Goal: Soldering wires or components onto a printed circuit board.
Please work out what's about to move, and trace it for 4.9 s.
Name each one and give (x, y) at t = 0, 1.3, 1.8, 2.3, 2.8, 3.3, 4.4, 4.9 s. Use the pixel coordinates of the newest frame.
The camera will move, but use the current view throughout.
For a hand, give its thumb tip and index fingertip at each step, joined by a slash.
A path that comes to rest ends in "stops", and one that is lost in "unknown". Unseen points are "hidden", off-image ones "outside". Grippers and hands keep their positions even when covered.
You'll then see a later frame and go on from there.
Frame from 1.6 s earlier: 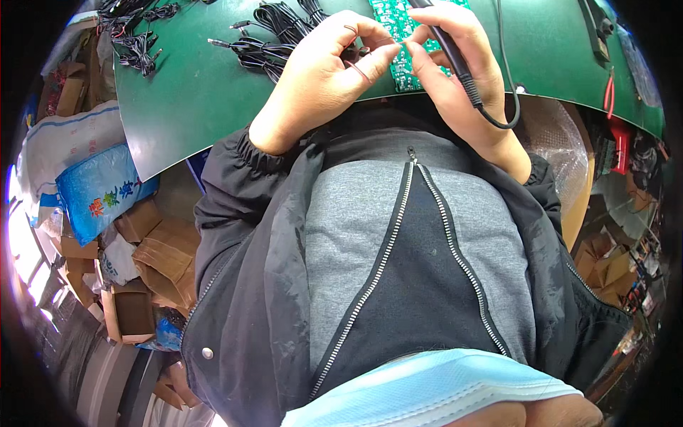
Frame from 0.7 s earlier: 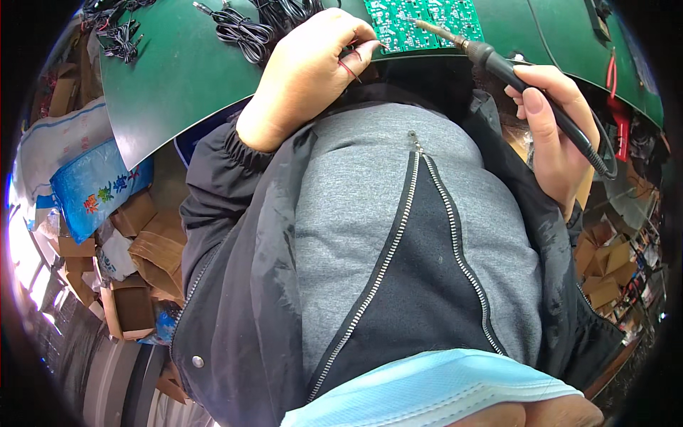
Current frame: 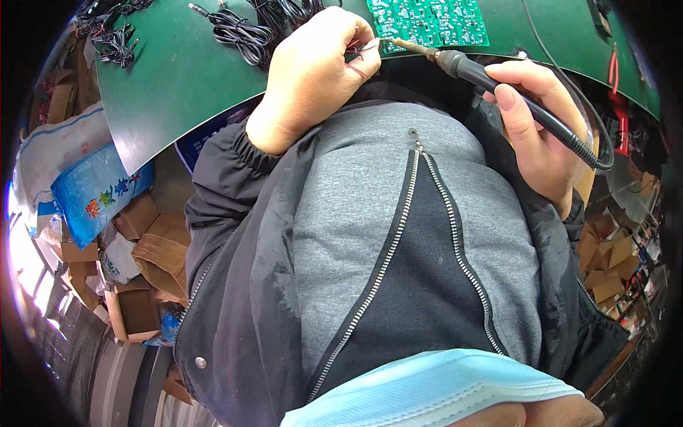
black soldering iron: (489, 82) (516, 77) (493, 86) (491, 89) (522, 60) (515, 33) (489, 43) (480, 41)
coiled black cable with red lead: (274, 15) (274, 15) (274, 15) (274, 15) (274, 15) outside (243, 18) (241, 18)
left hand: (371, 47)/(364, 41) (371, 49)/(373, 40) (371, 57)/(375, 48) (374, 54)/(378, 48) (371, 34)/(359, 16) (350, 6)/outside (365, 22)/(362, 17) (361, 18)/(364, 14)
right hand: (499, 90)/(495, 70) (529, 88)/(526, 65) (508, 99)/(502, 78) (510, 103)/(500, 82) (544, 73)/(533, 51) (538, 40)/(525, 23) (511, 52)/(501, 35) (503, 49)/(490, 34)

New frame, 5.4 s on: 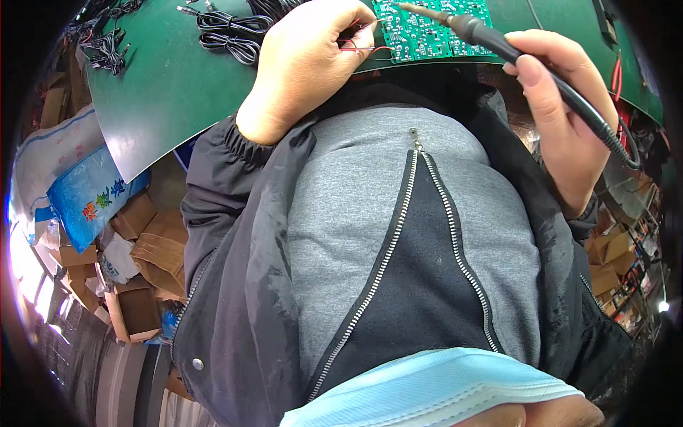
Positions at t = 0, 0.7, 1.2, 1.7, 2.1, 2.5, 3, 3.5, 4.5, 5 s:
black soldering iron: (497, 44) (489, 46) (495, 68) (487, 67) (503, 55) (515, 54) (500, 65) (487, 68) (531, 39) (509, 30)
coiled black cable with red lead: (235, 23) (232, 25) (233, 22) (231, 23) (231, 21) (221, 21) (225, 25) (229, 22) (213, 18) (213, 18)
left hand: (362, 27)/(368, 23) (363, 30)/(370, 18) (366, 33)/(370, 29) (367, 33)/(368, 31) (370, 31)/(369, 29) (368, 30)/(360, 14) (366, 26)/(364, 26) (371, 32)/(369, 32) (361, 5)/(335, 5) (350, 8)/(351, 3)
right hand: (525, 62)/(515, 37) (517, 59)/(504, 35) (521, 80)/(505, 56) (511, 77)/(496, 55) (533, 71)/(520, 46) (547, 70)/(532, 47) (533, 79)/(519, 54) (511, 80)/(497, 57) (565, 58)/(552, 33) (540, 42)/(524, 19)

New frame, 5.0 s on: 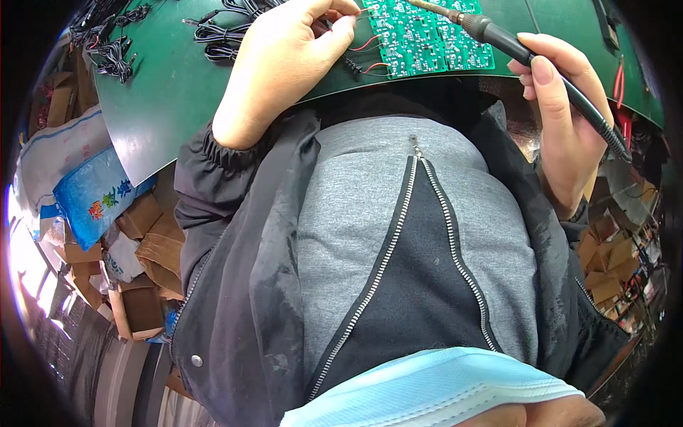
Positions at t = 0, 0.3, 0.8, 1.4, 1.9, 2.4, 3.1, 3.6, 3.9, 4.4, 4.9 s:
black soldering iron: (510, 46) (478, 34) (498, 51) (482, 51) (499, 35) (486, 31) (464, 30) (481, 23) (475, 24) (487, 38) (491, 20)
coiled black cable with red lead: (245, 10) (239, 13) (242, 21) (242, 17) (238, 15) (240, 11) (239, 5) (229, 1) stops
coiled black cable with red lead: hidden hidden hidden hidden hidden hidden hidden hidden outside (316, 1) outside
left hand: (352, 24)/(353, 18) (351, 8)/(345, 5) (368, 18)/(361, 15) (369, 21)/(357, 20) (366, 16)/(352, 16) (364, 6)/(355, 5) (362, 5)/(353, 4) outside outside outside outside
right hand: (541, 59)/(525, 35) (498, 46)/(486, 23) (527, 69)/(514, 42) (510, 63)/(497, 40) (531, 48)/(515, 23) (513, 43)/(501, 21) (490, 43)/(474, 20) (511, 33)/(498, 12) (500, 34)/(488, 13) (513, 55)/(499, 30) (519, 37)/(507, 14)

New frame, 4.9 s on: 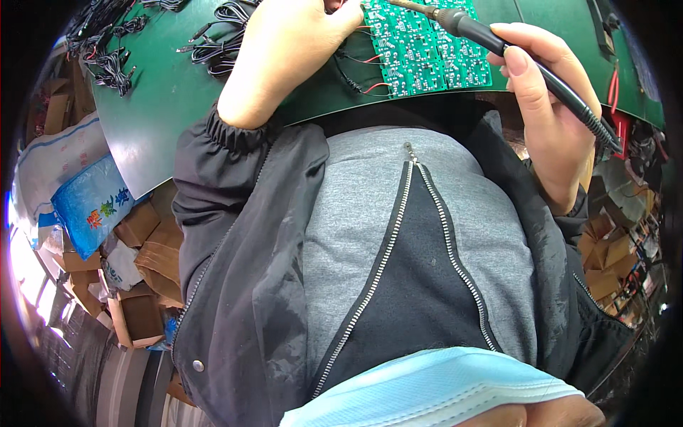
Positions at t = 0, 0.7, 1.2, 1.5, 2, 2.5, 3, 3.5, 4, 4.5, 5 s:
black soldering iron: (485, 37) (475, 49) (493, 36) (488, 30) (481, 44) (480, 48) (467, 39) (493, 27) (494, 23) (520, 29) (472, 18)
coiled black cable with red lead: (332, 6) (344, 18) (341, 14) (333, 14) (339, 17) (346, 20) (343, 17) (240, 10) stops
coiled black cable with red lead: hidden hidden hidden hidden hidden hidden hidden hidden outside (327, 0) (355, 16)
left hand: (359, 2)/(343, 5) (364, 12)/(350, 11) (360, 6)/(348, 3) (360, 16)/(356, 11) (360, 13)/(351, 7) (368, 15)/(362, 11) (364, 12)/(355, 8) (352, 29)/outside outside (364, 7)/(360, 14) (394, 25)/(384, 28)
right hand: (511, 55)/(500, 30) (502, 62)/(488, 35) (519, 54)/(508, 29) (515, 44)/(503, 20) (513, 57)/(498, 35) (510, 62)/(498, 41) (494, 52)/(481, 29) (529, 46)/(516, 21) (528, 38)/(514, 15) (479, 30)/outside (424, 44)/outside

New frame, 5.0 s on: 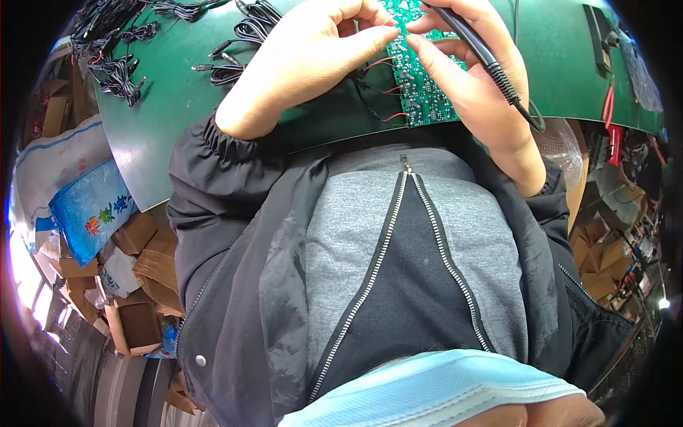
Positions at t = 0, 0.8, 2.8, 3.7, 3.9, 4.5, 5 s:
black soldering iron: (457, 23) (496, 24) (484, 22) (467, 42) (467, 46) (491, 15) (520, 13)
coiled black cable with red lead: (357, 26) (347, 14) (346, 12) (351, 19) (352, 20) (353, 42) (353, 42)
left hand: (391, 33)/(382, 36) (370, 11)/(355, 9) (370, 6)/(362, 2) (372, 16)/(366, 10) (374, 18)/(368, 12) (365, 13)/(352, 7) outside
right hand: (416, 49)/outside (519, 49)/(512, 20) (508, 34)/(497, 15) (493, 57)/(481, 32) (493, 59)/(483, 35) (522, 41)/(508, 17) (528, 38)/(530, 22)

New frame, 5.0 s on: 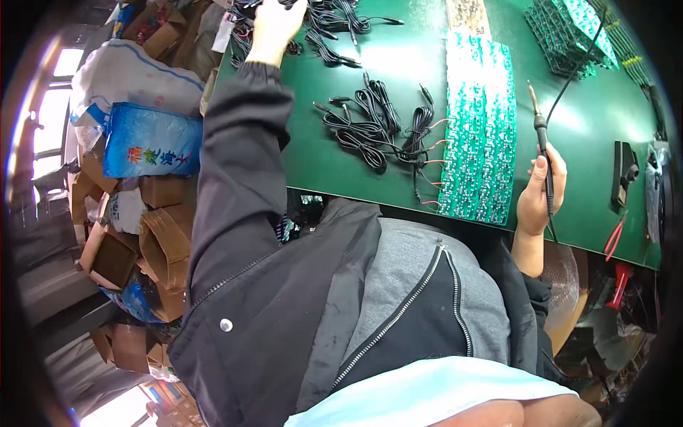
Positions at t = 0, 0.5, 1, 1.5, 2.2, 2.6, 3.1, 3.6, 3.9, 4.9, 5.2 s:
black soldering iron: (541, 137) (545, 141) (546, 143) (545, 140) (547, 142) (547, 143) (546, 142) (547, 146) (548, 142) (517, 134) (512, 135)
bunch of coiled black cables: (293, 11) (337, 14) (363, 20) (308, 5) (295, 2) (256, 8) outside outside (373, 34) (353, 76) (351, 77)
left hand: (304, 3)/outside (330, 3)/(328, 5) (370, 9)/(370, 7) outside (312, 16)/(299, 22) outside outside outside (403, 26)/(395, 24) (448, 102)/(445, 98) (447, 104)/(441, 102)
right hand: (542, 158)/(547, 145) (545, 158)/(547, 146) (546, 155)/(549, 144) (547, 157)/(550, 144) (550, 157)/(552, 144) (550, 158)/(553, 144) (548, 161)/(551, 147) (548, 160)/(552, 147) (549, 156)/(554, 144) (536, 146)/(532, 132) (532, 144)/(525, 132)

